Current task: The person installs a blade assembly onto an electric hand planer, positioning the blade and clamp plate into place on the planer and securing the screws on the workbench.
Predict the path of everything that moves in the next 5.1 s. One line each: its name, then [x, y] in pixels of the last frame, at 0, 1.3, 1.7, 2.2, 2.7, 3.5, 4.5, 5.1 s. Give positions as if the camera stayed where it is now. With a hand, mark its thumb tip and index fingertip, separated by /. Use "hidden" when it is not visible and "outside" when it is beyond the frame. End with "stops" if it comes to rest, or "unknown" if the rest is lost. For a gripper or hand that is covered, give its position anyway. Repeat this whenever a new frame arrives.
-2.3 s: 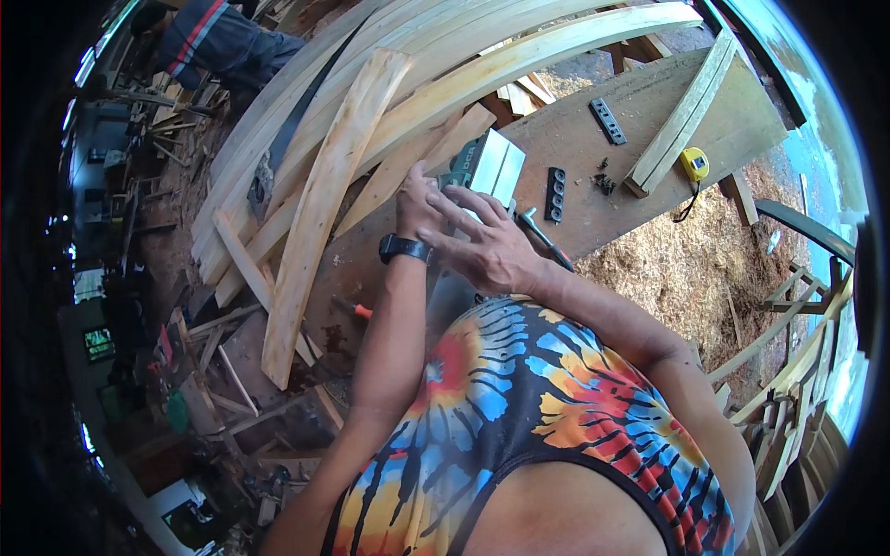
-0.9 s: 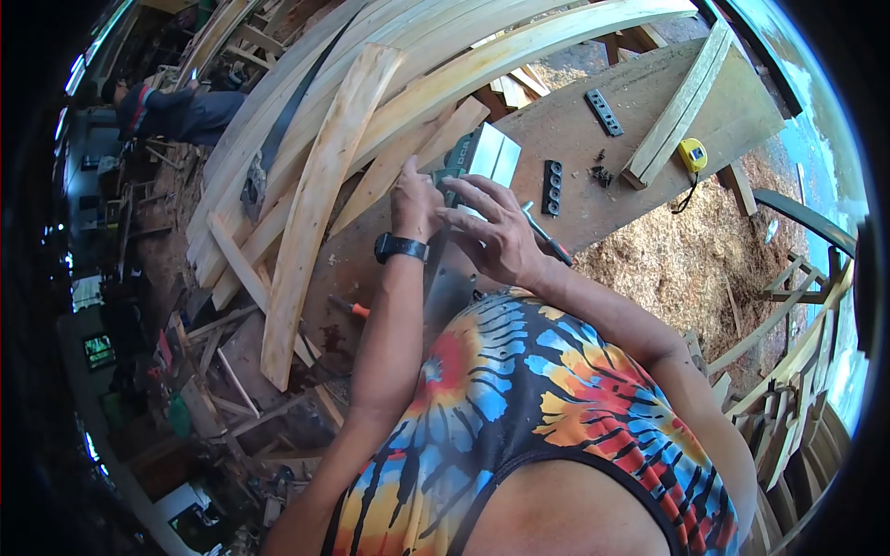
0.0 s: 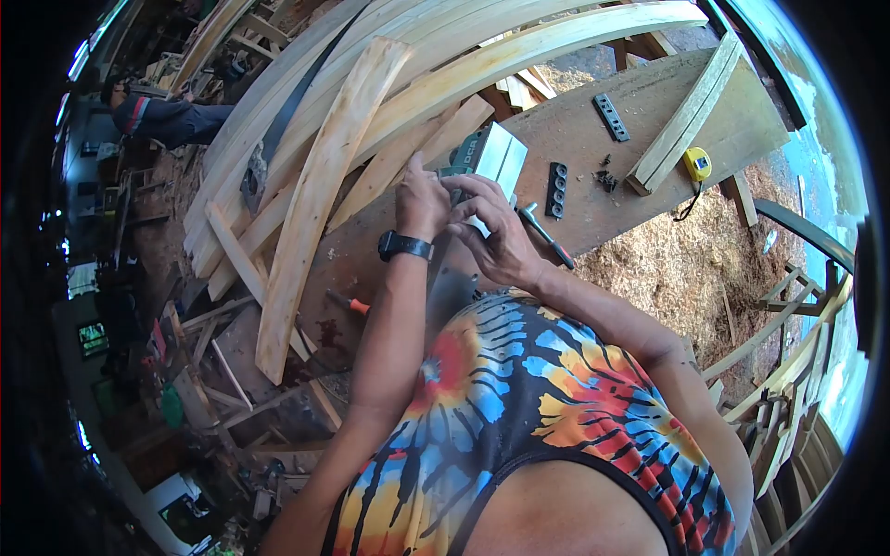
left hand: [436, 176]/[419, 155] [433, 172]/[416, 154] [430, 173]/[414, 151] [454, 171]/[422, 150] [460, 197]/[422, 147] [460, 202]/[422, 150] [486, 195]/[485, 198] [491, 193]/[485, 191]
right hand: [454, 229]/[459, 216] [418, 275]/[400, 221] [445, 279]/[422, 232] [488, 207]/[495, 198] [475, 201]/[489, 198] [473, 196]/[485, 195] [515, 215]/[517, 203] [503, 236]/[497, 209]

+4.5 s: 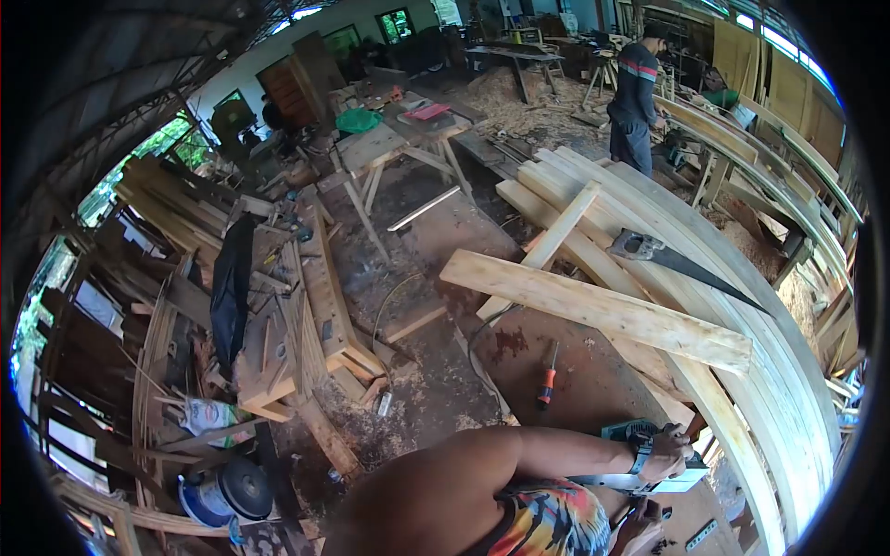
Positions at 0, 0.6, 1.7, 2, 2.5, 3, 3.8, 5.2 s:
right hand: [645, 497]/[650, 495] [631, 494]/[647, 483] [625, 493]/[654, 471] [624, 493]/[648, 473] [623, 492]/[646, 473] [624, 492]/[645, 474] [624, 493]/[645, 474] [623, 491]/[652, 471]

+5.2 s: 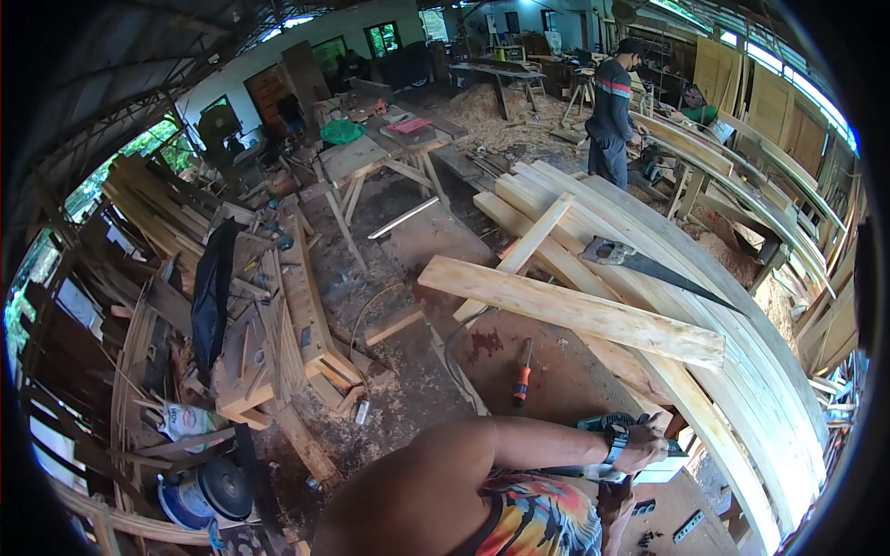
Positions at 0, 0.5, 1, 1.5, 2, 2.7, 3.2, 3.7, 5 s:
left hand: [648, 462]/[644, 464] [643, 463]/[642, 463] [645, 464]/[641, 465] [644, 465]/[642, 463] [649, 465]/[647, 463] [650, 460]/[647, 460] [650, 449]/[659, 442] [650, 451]/[656, 445] [649, 454]/[656, 449]
right hand: [604, 484]/[631, 463] [605, 484]/[630, 464] [605, 485]/[630, 463] [604, 483]/[634, 462] [604, 484]/[628, 464] [639, 479]/[648, 469] [648, 465]/[648, 462] stops

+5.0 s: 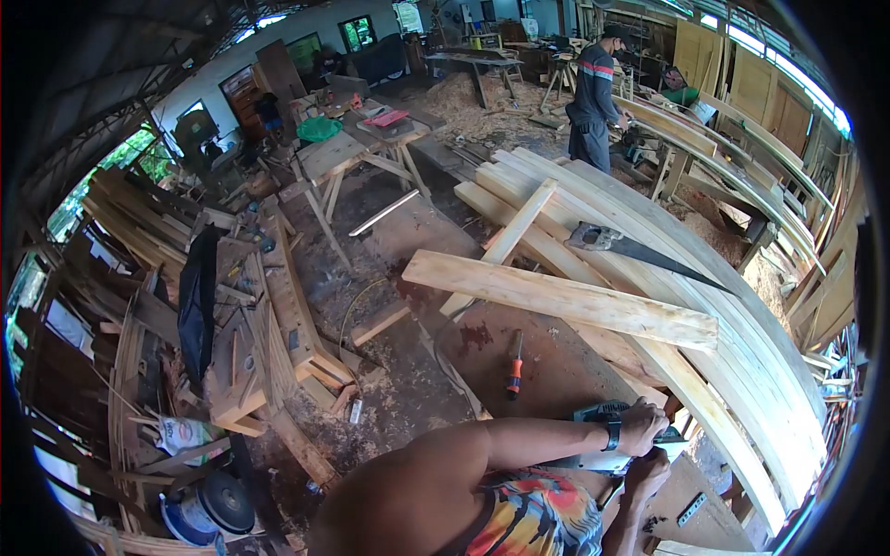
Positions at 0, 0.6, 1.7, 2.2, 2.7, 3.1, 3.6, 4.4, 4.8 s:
right hand: [649, 447]/[646, 455] [644, 455]/[645, 446] [626, 474]/[624, 476] [628, 470]/[623, 472] [624, 467]/[622, 469] [663, 511]/[665, 504] [665, 520]/[662, 519] [640, 461]/[640, 460] [641, 462]/[642, 454]

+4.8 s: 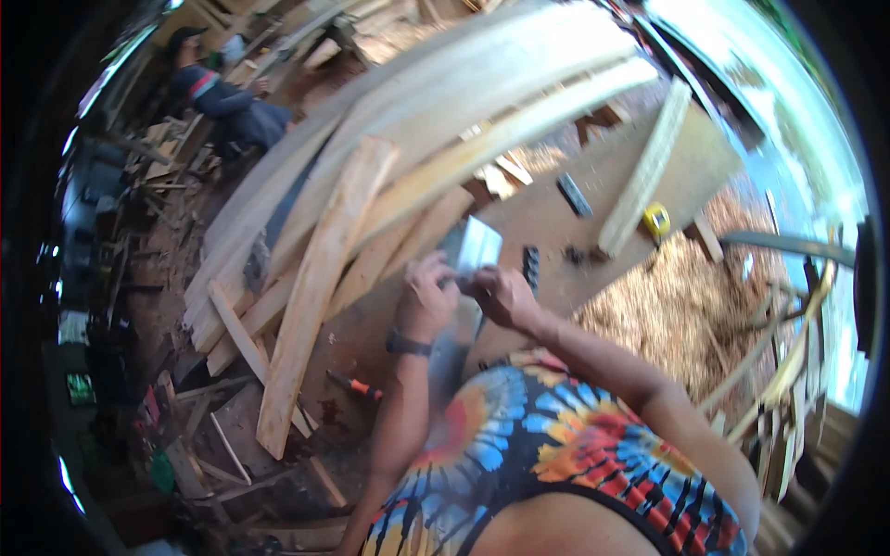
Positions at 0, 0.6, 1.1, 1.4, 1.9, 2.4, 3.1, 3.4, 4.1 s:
right hand: [474, 290]/[465, 287] [467, 290]/[478, 291] [472, 282]/[483, 287] [468, 287]/[476, 287] [470, 283]/[481, 283] [471, 284]/[486, 284] [467, 286]/[479, 288] stops

